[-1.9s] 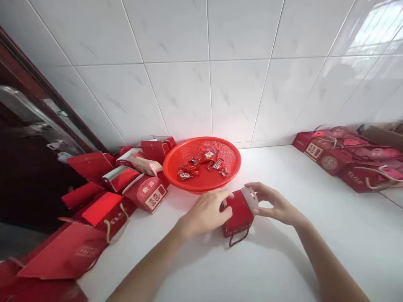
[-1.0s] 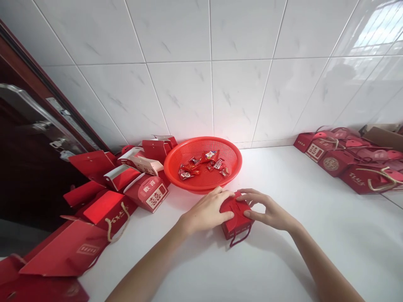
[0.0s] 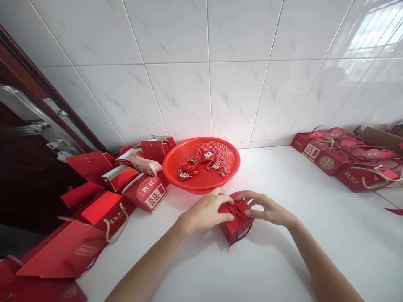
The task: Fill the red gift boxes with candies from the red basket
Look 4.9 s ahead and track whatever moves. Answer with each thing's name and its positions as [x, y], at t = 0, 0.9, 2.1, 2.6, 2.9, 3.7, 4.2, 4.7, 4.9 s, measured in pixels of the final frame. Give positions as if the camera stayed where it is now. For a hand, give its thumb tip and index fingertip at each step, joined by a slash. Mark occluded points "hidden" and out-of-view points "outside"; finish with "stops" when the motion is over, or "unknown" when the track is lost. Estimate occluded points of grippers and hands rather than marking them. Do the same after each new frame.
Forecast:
small red gift box with gold emblem and cord handles: [236, 219] [235, 219] [234, 218] [233, 219] [234, 220] [239, 212] [232, 218] [239, 206] [236, 201]
left hand: [234, 217]/[236, 205] [234, 216]/[236, 203] [239, 214]/[231, 203] [239, 212]/[229, 200] [237, 211]/[227, 193] [224, 191]/[230, 176] [229, 192]/[234, 171] [230, 192]/[233, 169] [231, 189]/[223, 165]
right hand: [243, 212]/[235, 204] [245, 210]/[234, 201] [245, 220]/[242, 215] [259, 195]/[263, 199] [271, 196]/[262, 191] [258, 187]/[251, 183] [236, 180]/[232, 176] [237, 173]/[231, 164] [251, 167]/[245, 160]

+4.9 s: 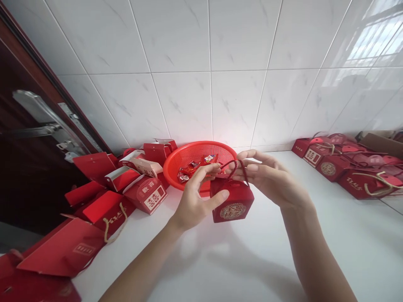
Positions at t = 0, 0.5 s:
small red gift box with gold emblem and cord handles: [231, 200] [244, 205]
left hand: [227, 190]/[221, 166] [234, 194]/[233, 187]

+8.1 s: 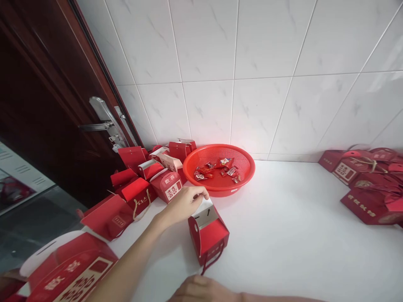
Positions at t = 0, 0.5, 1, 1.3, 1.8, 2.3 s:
red gift box with white interior and rounded flap: [208, 234] [215, 228] [221, 227] [224, 230] [222, 235] [234, 219]
left hand: [202, 196]/[208, 202] [218, 196]/[225, 197] [212, 229]/[219, 198] [212, 235]/[217, 198] [210, 249]/[214, 202] [203, 190]/[223, 208]
right hand: outside [217, 228]/[210, 217] [238, 247]/[245, 244] [245, 256]/[235, 222] [245, 258]/[233, 226] [236, 196]/[236, 208]

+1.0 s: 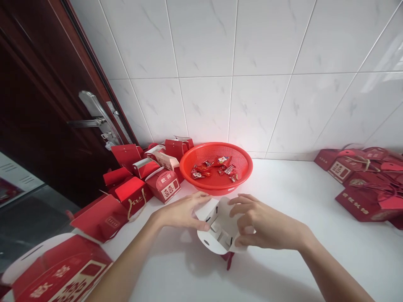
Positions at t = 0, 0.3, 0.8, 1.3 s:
red gift box with white interior and rounded flap: [219, 227] [222, 231] [219, 235] [232, 219]
left hand: [210, 230]/[217, 198] [210, 235]/[214, 198] [208, 250]/[212, 201] [200, 190]/[221, 208]
right hand: [236, 248]/[244, 244] [243, 256]/[233, 221] [243, 258]/[231, 226] [234, 196]/[234, 208]

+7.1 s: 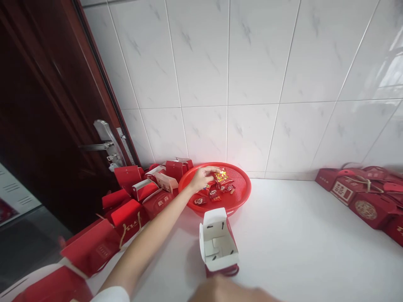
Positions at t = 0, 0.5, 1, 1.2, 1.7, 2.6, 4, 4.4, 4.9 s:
red candy packet with yellow lettering: [221, 176] [239, 176] [262, 192] [257, 193] stops
left hand: [212, 178]/[221, 172] [227, 174]/[238, 167] [216, 187]/[216, 182] [219, 186]/[219, 182] [224, 190]/[224, 187] [233, 187]/[232, 186] [216, 177]/[213, 175] [216, 183]/[214, 181] [225, 181]/[224, 181]
right hand: [196, 279]/[188, 276] [238, 178]/[234, 174] [265, 186]/[262, 186] [260, 188]/[258, 188] [259, 189]/[259, 189] [255, 187]/[256, 187] stops

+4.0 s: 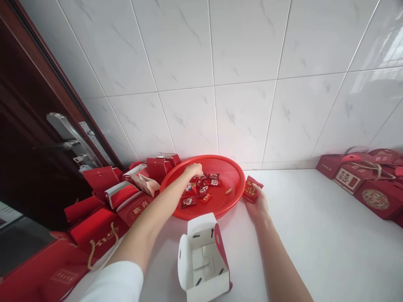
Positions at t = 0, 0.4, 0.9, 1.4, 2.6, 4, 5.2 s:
red candy packet with yellow lettering: [252, 190] [252, 190] [252, 190] [252, 190] [252, 191] [266, 289] [260, 268]
dark red candy packet with white label: [213, 177] [213, 177] [217, 177] [215, 176] [210, 176] [242, 298] [240, 280]
left hand: [207, 172]/[205, 170] [208, 179]/[206, 177] [217, 177]/[217, 176] [218, 175]/[218, 177] [208, 182]/[205, 178] [229, 301]/outside outside/[232, 296]
right hand: [250, 182]/[251, 182] [250, 183]/[251, 182] [250, 182]/[251, 182] [250, 183]/[252, 182] [251, 182]/[250, 183] [267, 301]/[251, 280] [250, 286]/[245, 268]

